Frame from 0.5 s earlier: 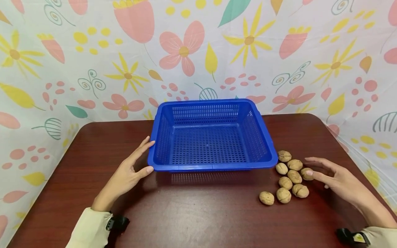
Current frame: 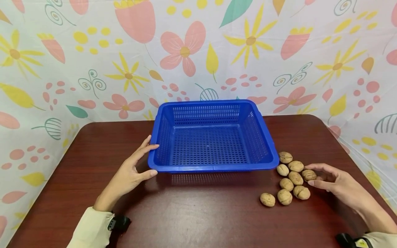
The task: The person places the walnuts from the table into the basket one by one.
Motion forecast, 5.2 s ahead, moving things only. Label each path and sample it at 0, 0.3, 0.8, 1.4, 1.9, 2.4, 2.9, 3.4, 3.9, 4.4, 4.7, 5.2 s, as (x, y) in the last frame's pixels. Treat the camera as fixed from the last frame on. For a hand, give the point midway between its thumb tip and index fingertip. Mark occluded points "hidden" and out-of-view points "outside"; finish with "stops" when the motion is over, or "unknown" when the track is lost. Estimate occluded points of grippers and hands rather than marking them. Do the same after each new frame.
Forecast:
walnut: (309, 175) (310, 176) (310, 161) (257, 129) (208, 124) (185, 140) (178, 156) (177, 158) (171, 160) stops
right hand: (312, 175) (313, 174) (313, 159) (261, 128) (213, 125) (190, 141) (183, 157) (182, 157) (192, 142) (239, 130) (273, 135) (307, 153)

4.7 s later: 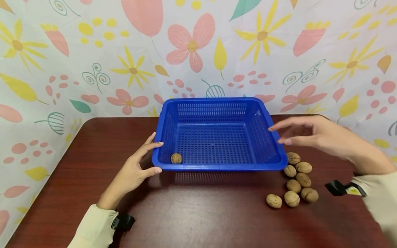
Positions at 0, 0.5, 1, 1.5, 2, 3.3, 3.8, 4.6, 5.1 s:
walnut: (304, 167) (304, 167) (304, 167) (304, 167) (302, 167) (312, 148) (276, 125) (202, 114) (184, 124)
right hand: (283, 135) (317, 154) (322, 164) (316, 168) (309, 166) (319, 147) (283, 123) (208, 114) (189, 123)

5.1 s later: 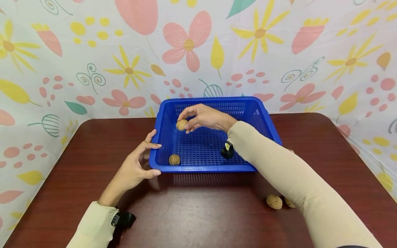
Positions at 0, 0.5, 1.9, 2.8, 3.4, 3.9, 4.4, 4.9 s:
walnut: (182, 125) (178, 139) (177, 143) stops
right hand: (187, 124) (184, 138) (190, 125) (304, 140) (319, 167) (315, 175) (310, 178) (311, 174)

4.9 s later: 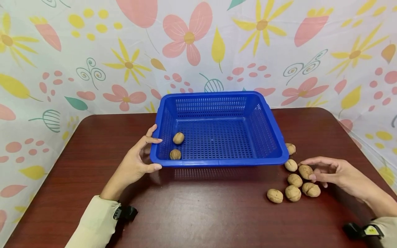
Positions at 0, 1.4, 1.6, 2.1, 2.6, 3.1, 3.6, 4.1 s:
walnut: (306, 172) (262, 111) (244, 106) (206, 102) (184, 111) (181, 123) stops
right hand: (312, 169) (267, 108) (248, 102) (212, 98) (189, 108) (186, 120) (183, 121) (188, 114)

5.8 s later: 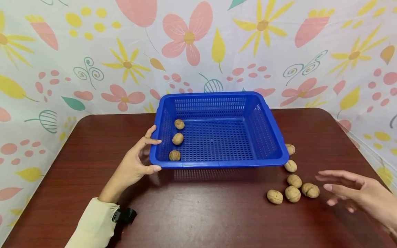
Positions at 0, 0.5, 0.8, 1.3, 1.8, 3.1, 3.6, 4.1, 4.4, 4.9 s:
walnut: (310, 190) (310, 190) (310, 190) (310, 189) (314, 186) (270, 114) (227, 102) (199, 115) (195, 130) (194, 147)
right hand: (326, 179) (324, 190) (319, 189) (315, 188) (320, 185) (279, 112) (233, 99) (205, 114) (201, 128) (199, 146)

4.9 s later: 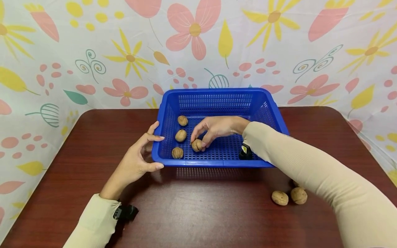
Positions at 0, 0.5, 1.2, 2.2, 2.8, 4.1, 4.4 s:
right hand: (203, 144) (202, 148) (201, 144) (283, 114) (319, 137) (302, 148) (302, 147)

